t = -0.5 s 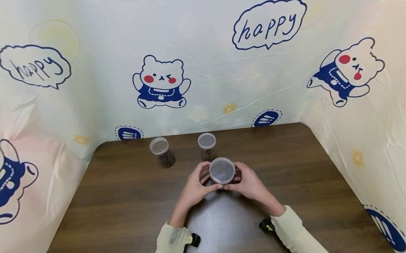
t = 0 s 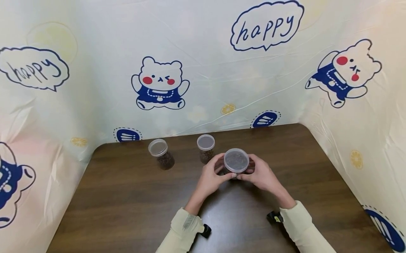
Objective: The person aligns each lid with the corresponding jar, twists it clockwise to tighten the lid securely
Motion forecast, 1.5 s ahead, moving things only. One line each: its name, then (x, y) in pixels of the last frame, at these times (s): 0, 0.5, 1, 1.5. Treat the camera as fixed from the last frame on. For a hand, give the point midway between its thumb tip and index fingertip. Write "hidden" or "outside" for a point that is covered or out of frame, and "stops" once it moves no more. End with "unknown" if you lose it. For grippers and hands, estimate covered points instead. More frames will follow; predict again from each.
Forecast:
wide clear plastic jar with lid and dark contents: (236, 163) (245, 153) (250, 146) (250, 146)
left hand: (226, 164) (236, 153) (241, 147) (241, 146)
right hand: (235, 167) (245, 157) (249, 151) (249, 150)

